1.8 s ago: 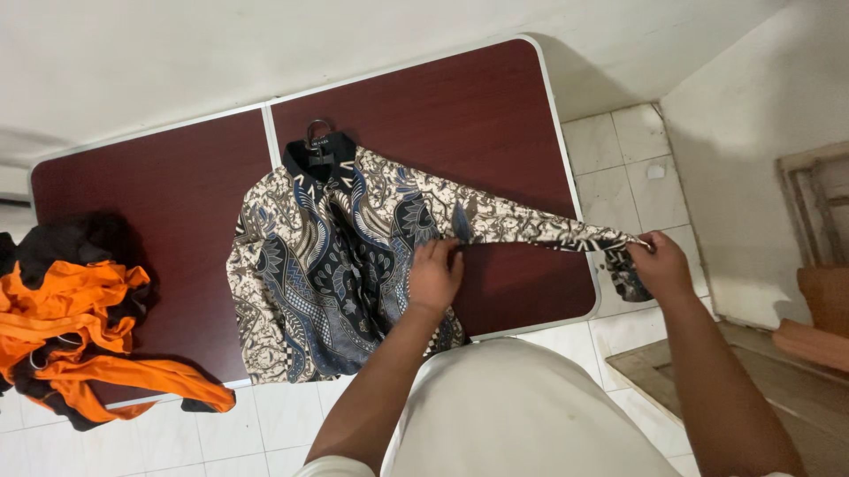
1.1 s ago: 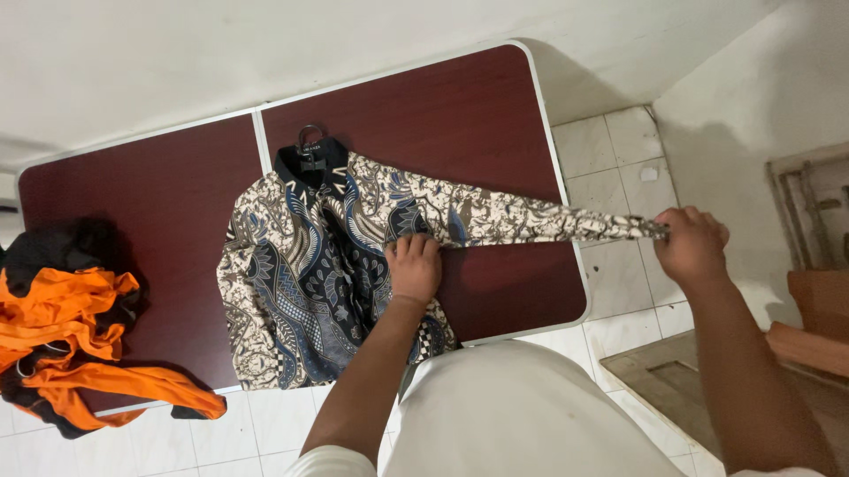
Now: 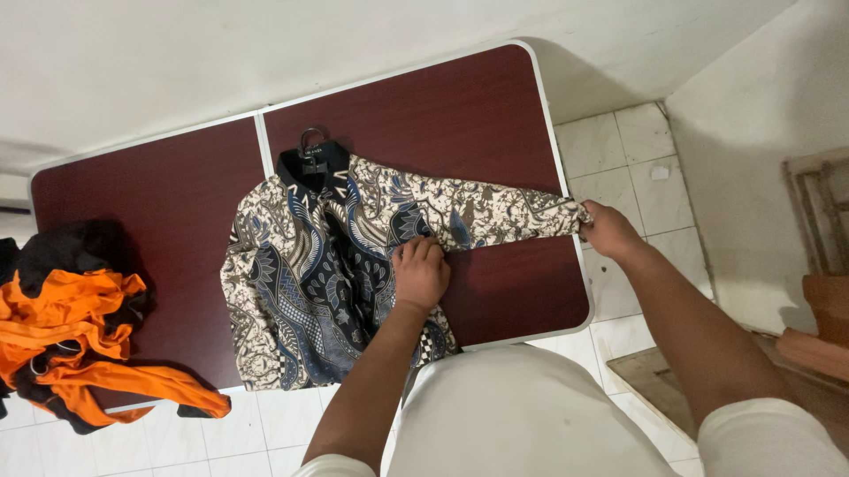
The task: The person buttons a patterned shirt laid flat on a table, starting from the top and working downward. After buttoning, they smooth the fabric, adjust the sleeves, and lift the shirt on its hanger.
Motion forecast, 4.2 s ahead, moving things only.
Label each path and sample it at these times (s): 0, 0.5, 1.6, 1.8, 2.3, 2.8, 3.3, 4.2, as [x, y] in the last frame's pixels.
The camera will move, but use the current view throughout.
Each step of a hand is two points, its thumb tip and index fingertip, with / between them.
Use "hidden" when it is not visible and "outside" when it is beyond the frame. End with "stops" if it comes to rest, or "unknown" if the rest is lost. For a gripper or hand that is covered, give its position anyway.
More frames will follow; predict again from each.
left hand: [441, 260]/[440, 248] [437, 260]/[434, 250] [489, 265]/[502, 253] [493, 268]/[510, 252] [530, 267]/[536, 259] [506, 262]/[509, 252] [509, 269]/[516, 258] [463, 268]/[442, 253]
right hand: [578, 228]/[579, 214] [651, 215]/[649, 221] [590, 220]/[590, 221] [578, 210]/[577, 212] [562, 197]/[565, 201] [509, 204]/[524, 201] [509, 187]/[519, 186] [451, 191]/[465, 182]

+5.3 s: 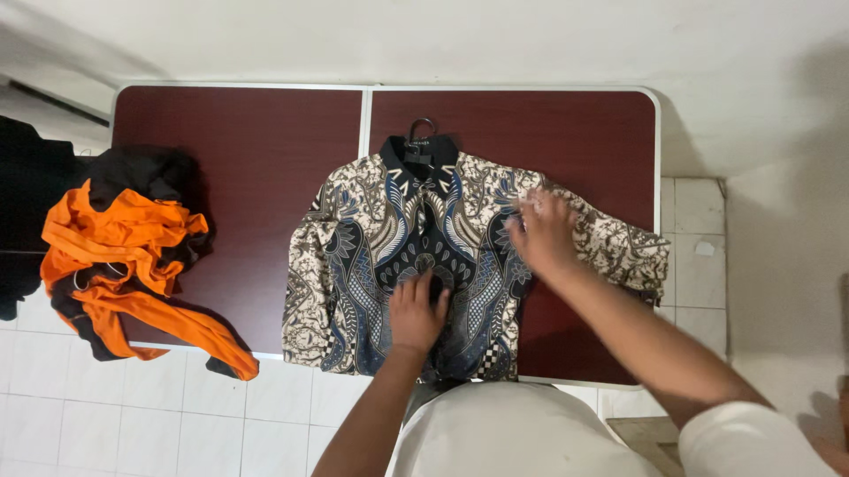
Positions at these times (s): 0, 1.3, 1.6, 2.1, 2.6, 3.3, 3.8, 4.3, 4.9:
patterned batik shirt on black hanger: [419, 261] [433, 273] [435, 277] [436, 276] [427, 276] [425, 272] [416, 278] [413, 286] [410, 288]
left hand: [446, 292]/[427, 269] [442, 348]/[423, 339] [445, 353]/[426, 343] [442, 365]/[424, 344] [438, 385]/[421, 361] [351, 353]/[334, 343] [345, 367]/[349, 366] [335, 355]/[356, 363] [360, 351]/[365, 345]
right hand: [507, 226]/[517, 206] [514, 373]/[518, 368] [510, 388]/[507, 383] [511, 398]/[508, 395] [495, 388]/[495, 378] [505, 377]/[507, 376] [460, 383]/[473, 383] [434, 380]/[432, 372] [461, 373]/[463, 373]

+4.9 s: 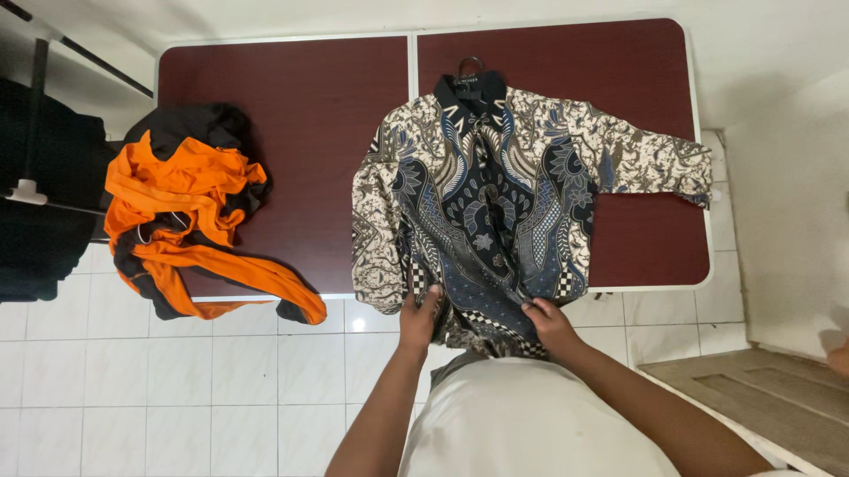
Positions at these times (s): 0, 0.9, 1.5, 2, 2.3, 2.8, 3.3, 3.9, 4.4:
patterned batik shirt on black hanger: [490, 212] [489, 209] [489, 204] [490, 206] [492, 209] [503, 197] stops
left hand: [433, 287]/[431, 287] [440, 271]/[431, 283] [432, 314]/[414, 316] [434, 314]/[433, 322] [430, 329]/[431, 326] [443, 306]/[436, 303] [430, 327]/[421, 320] [433, 321]/[430, 310] [431, 318]/[433, 310]
right hand: [526, 307]/[526, 309] [519, 304]/[513, 304] [517, 335]/[525, 332] [516, 337]/[520, 333] [522, 336]/[528, 338] [535, 335]/[532, 338] [548, 332]/[550, 334] [545, 340]/[547, 341] [561, 348]/[563, 347]

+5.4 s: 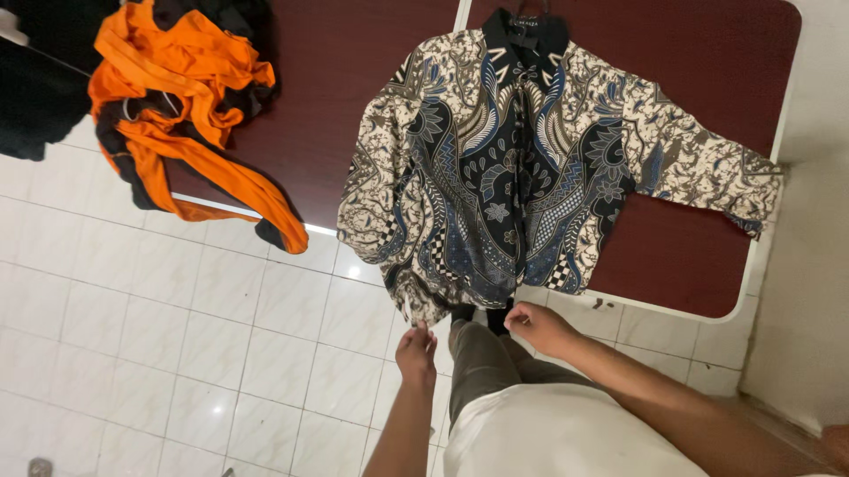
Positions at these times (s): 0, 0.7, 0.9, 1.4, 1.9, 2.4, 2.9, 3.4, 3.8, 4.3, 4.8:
patterned batik shirt on black hanger: [515, 166] [529, 187] [534, 192] [515, 191] [496, 171] [481, 168] [467, 159] [461, 169] [455, 171] [456, 171] [466, 165]
left hand: [421, 324]/[419, 331] [422, 347]/[427, 323] [400, 346]/[407, 313] [362, 339]/[383, 306] [382, 320]/[389, 306] [412, 331]/[424, 320] [415, 331]/[424, 318] [424, 344]/[423, 341] [417, 361]/[421, 366] [413, 358]/[407, 367] [427, 347]/[420, 330]
right hand: [508, 326]/[509, 324] [480, 330]/[480, 302] [483, 307]/[482, 277] [491, 280]/[492, 255] [485, 211]/[478, 195] [452, 114]/[443, 92] [445, 110]/[433, 86] [440, 150]/[425, 126] [442, 263]/[409, 259] [435, 265]/[430, 261] [439, 268]/[434, 265]

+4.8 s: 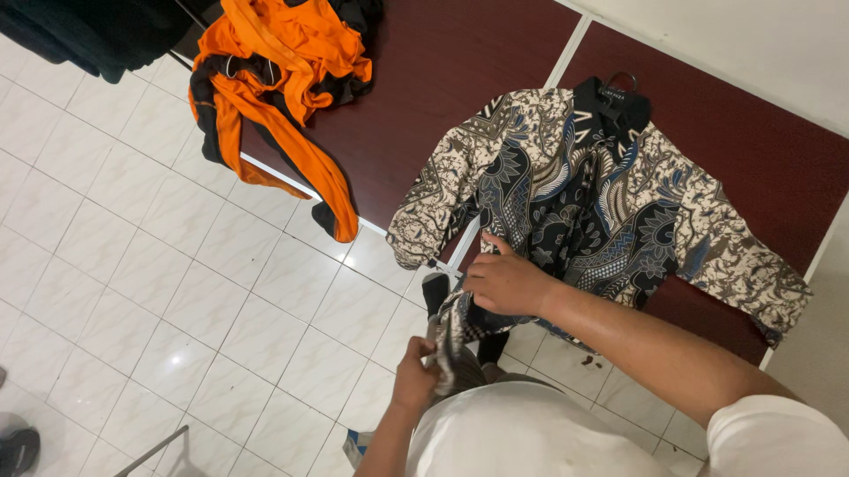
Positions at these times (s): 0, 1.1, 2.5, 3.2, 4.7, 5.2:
patterned batik shirt on black hanger: [570, 224] [570, 220] [568, 215] [574, 219] [574, 206] [572, 211]
left hand: [436, 366]/[432, 348] [455, 313]/[457, 321] [477, 303]/[474, 301] [470, 293]/[477, 296] [420, 272]/[411, 274] [381, 264]/[367, 260]
right hand: [476, 297]/[472, 292] [488, 278]/[486, 270] [511, 190]/[529, 164] [480, 152]/[481, 130] [483, 227]/[494, 195] [466, 253]/[475, 219]

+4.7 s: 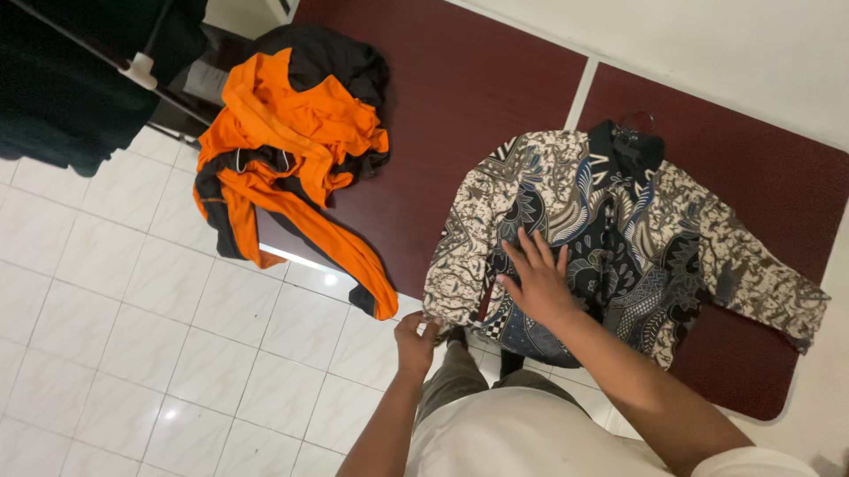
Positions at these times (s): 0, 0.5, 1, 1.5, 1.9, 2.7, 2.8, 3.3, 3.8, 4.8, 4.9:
patterned batik shirt on black hanger: [590, 248] [590, 254] [601, 259] [602, 259] [601, 251] [600, 247] [600, 247] [600, 247] [603, 245] [595, 220] [596, 219]
left hand: [438, 321]/[427, 324] [398, 321]/[383, 318] [517, 346]/[529, 313] [528, 323]/[517, 284] [557, 286]/[560, 244] [588, 229]/[578, 189] [597, 230]/[592, 189] [565, 217]/[550, 183] [524, 189]/[508, 156] [530, 182]/[514, 143] [529, 182]/[512, 144]
right hand: [501, 277]/[506, 242] [487, 305]/[490, 268] [561, 297]/[583, 265] [606, 312]/[632, 285] [620, 263]/[647, 236] [648, 236]/[669, 210] [633, 238]/[648, 209] [654, 223]/[676, 204] [620, 171]/[625, 162] [625, 136]/[636, 121] [628, 135]/[641, 119]

